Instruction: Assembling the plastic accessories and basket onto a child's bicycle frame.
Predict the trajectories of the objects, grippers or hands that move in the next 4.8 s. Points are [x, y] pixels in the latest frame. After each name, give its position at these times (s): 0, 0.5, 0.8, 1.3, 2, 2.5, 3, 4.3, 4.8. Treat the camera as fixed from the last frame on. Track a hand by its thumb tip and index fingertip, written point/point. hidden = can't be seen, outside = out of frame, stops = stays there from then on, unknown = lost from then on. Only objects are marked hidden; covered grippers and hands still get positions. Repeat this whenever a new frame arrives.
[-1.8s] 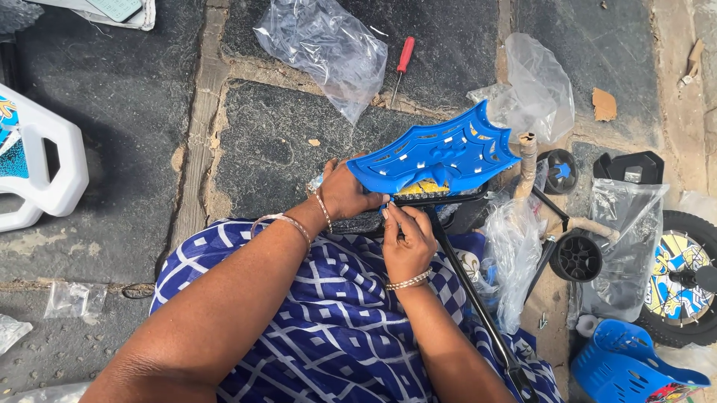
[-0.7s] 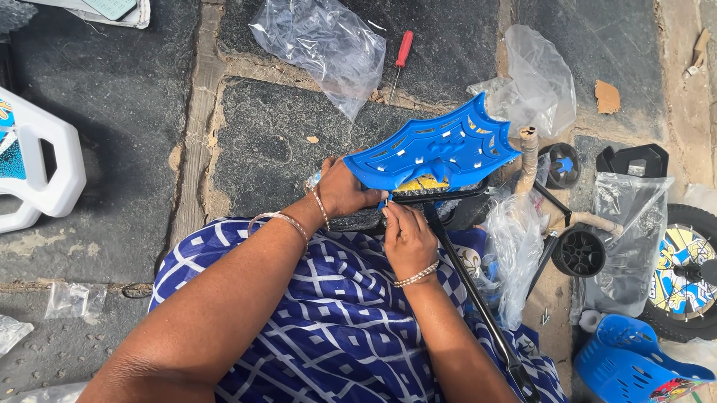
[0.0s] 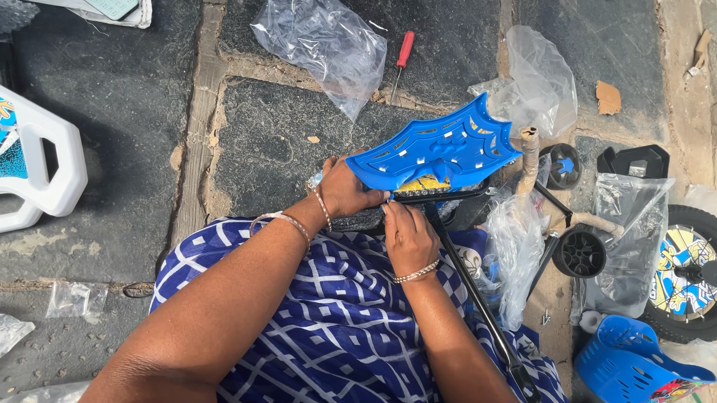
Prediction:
blue bat-shaped plastic backrest: [439, 150] [438, 150] [438, 149] [439, 151] [438, 149] [439, 155] [441, 144] [455, 163] [460, 162]
left hand: [387, 200]/[384, 176] [387, 200]/[385, 174] [386, 200]/[385, 172] [385, 200]/[385, 175] [387, 199]/[385, 176] [389, 197]/[386, 170] [371, 114]/[386, 145] [397, 198]/[393, 188] [403, 197]/[395, 189]

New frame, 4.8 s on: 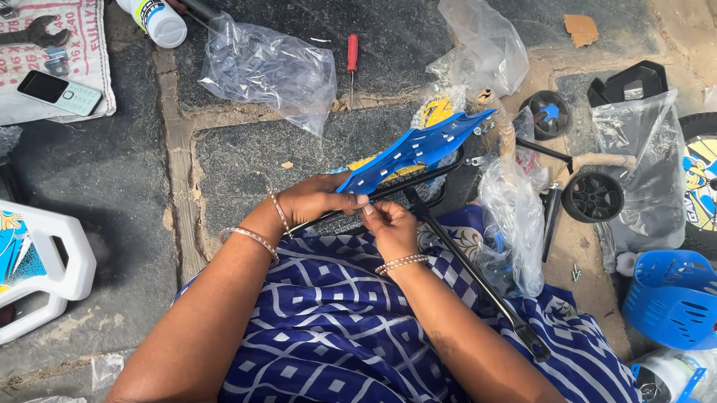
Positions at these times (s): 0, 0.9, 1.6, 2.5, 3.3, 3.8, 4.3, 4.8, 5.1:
blue bat-shaped plastic backrest: [414, 151] [399, 138] [406, 144] stops
left hand: [364, 201]/[365, 194] [369, 211]/[352, 169] [368, 197]/[366, 182] stops
right hand: [366, 206]/[365, 210] [371, 211]/[377, 203] [367, 210]/[375, 200] [373, 211]/[374, 201] [379, 204]/[382, 196] [383, 231]/[379, 199] [373, 205]/[380, 203] stops

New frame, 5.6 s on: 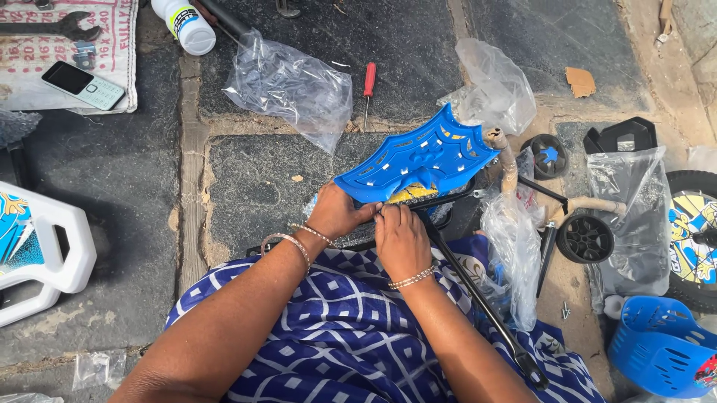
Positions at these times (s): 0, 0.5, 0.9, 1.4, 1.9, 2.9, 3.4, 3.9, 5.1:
blue bat-shaped plastic backrest: [420, 158] [423, 161] [425, 173] [424, 167] [424, 170] [418, 168] [417, 164] [418, 166] [425, 167]
black metal rack with bubble-wrapped seat: [417, 205] [420, 202] [418, 206] [418, 206] [417, 207] [414, 208] [414, 208] [415, 208] [408, 222]
right hand: [377, 218]/[386, 213] [396, 216]/[399, 207] [381, 226]/[390, 222] [382, 220]/[378, 224] [382, 221]/[373, 228] [380, 224]/[387, 225] [391, 222]/[381, 232] [374, 221]/[380, 223] [542, 306]/[551, 309]

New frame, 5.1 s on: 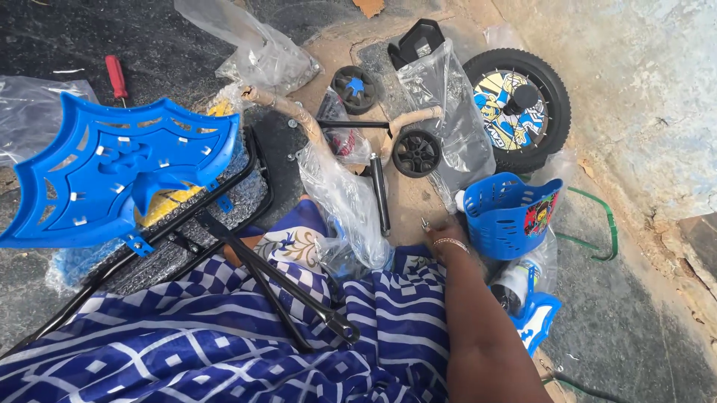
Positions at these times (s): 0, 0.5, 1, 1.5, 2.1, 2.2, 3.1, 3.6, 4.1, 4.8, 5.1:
blue bat-shaped plastic backrest: [118, 166] [118, 166] [118, 166] [118, 166] [118, 166] [161, 165] [202, 316] [223, 255] [236, 237] [227, 265] [229, 265]
black metal rack with bubble-wrapped seat: [185, 222] [185, 222] [185, 222] [185, 222] [185, 222] [213, 226] [242, 327] [258, 313] [263, 294] [254, 307] [256, 305]
small silver bolt: [425, 224] [434, 227] [443, 213] [277, 308] [37, 262] outside hidden hidden hidden hidden hidden
right hand: [426, 228]/[436, 226] [433, 231]/[435, 233] [443, 216]/[449, 213] [288, 289]/[291, 279] [256, 271]/[276, 224] [268, 252]/[288, 219] [348, 300]/[350, 273] [351, 313]/[347, 282] [320, 210]/[334, 177] [289, 187]/[280, 177] [293, 188]/[284, 177]

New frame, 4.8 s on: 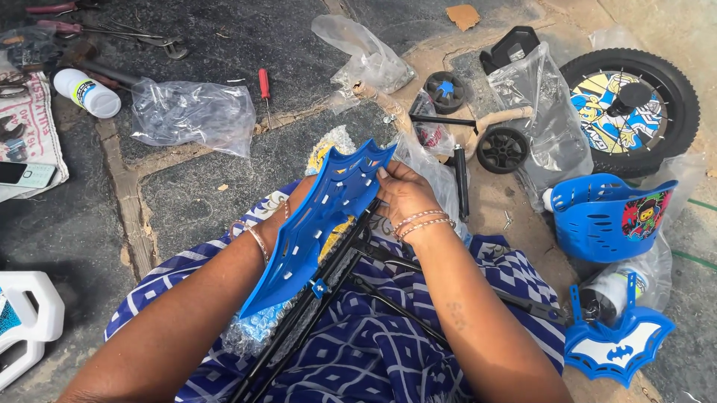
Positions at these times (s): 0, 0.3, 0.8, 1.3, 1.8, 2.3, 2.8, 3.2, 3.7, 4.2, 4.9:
blue bat-shaped plastic backrest: [323, 222] [325, 223] [325, 225] [316, 212] [321, 207] [319, 199] [315, 203] [314, 202] [317, 210] [317, 217] [334, 203]
black metal rack with bubble-wrapped seat: [339, 264] [341, 265] [341, 266] [334, 257] [336, 254] [337, 253] [336, 258] [337, 258] [338, 259] [335, 260] [335, 249]
small blue plastic clamp: hidden hidden hidden hidden hidden hidden [358, 237] [357, 236] [355, 234] [368, 231] [347, 218]
left hand: [344, 190]/[359, 181] [347, 194]/[357, 187] [346, 205]/[355, 200] [332, 206]/[345, 192] [341, 231]/[353, 200] [342, 221]/[353, 201] [325, 212]/[347, 198] [330, 223]/[337, 206] [318, 184]/[338, 192] [310, 249]/[324, 195] [352, 217]/[351, 199]
right hand: [379, 170]/[371, 162] [382, 171]/[375, 162] [387, 179]/[386, 166] [362, 247]/[365, 222] [353, 235]/[361, 218] [359, 233]/[361, 220] [361, 238]/[362, 237] [369, 233]/[366, 236] [369, 233]/[367, 237] [375, 234]/[376, 226] [356, 220]/[362, 205]

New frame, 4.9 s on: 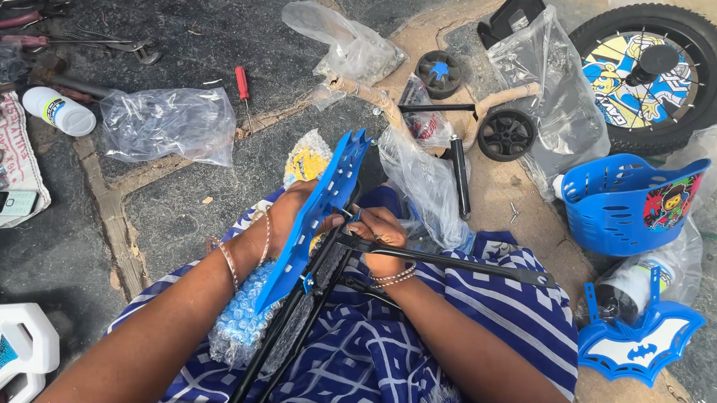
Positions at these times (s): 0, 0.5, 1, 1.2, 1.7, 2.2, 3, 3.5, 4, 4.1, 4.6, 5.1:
blue bat-shaped plastic backrest: [316, 217] [299, 196] [334, 230] [326, 228] [318, 210] [299, 198] [306, 217] [297, 208] [298, 211] [302, 216] [304, 225] [318, 205]
black metal rack with bubble-wrapped seat: [325, 263] [323, 251] [324, 262] [327, 262] [326, 256] [327, 245] [323, 252] stops
small silver bolt: [349, 210] [343, 202] hidden hidden hidden [337, 200] hidden hidden hidden hidden hidden hidden
small blue plastic clamp: [348, 216] hidden hidden hidden hidden [340, 205] [333, 208] [328, 211] [332, 208] [334, 210] hidden hidden
left hand: [342, 227]/[340, 206] [334, 205]/[338, 199] [321, 209]/[327, 202] [324, 216]/[321, 204] [336, 210]/[322, 203] [334, 201]/[326, 197] [330, 208]/[320, 204] [323, 208]/[314, 201] [327, 206]/[318, 194] [329, 207]/[321, 198] [326, 209]/[321, 201] [330, 209]/[323, 205]
right hand: [349, 226]/[354, 210] [338, 214]/[339, 199] [337, 225]/[340, 219] [336, 223]/[335, 209] [339, 219]/[345, 210] [338, 211]/[340, 198] [332, 212]/[328, 198] [368, 229]/[365, 215] [564, 203]/[563, 199] [562, 197]/[560, 193] [555, 190]/[563, 192] [452, 281]/[446, 269]

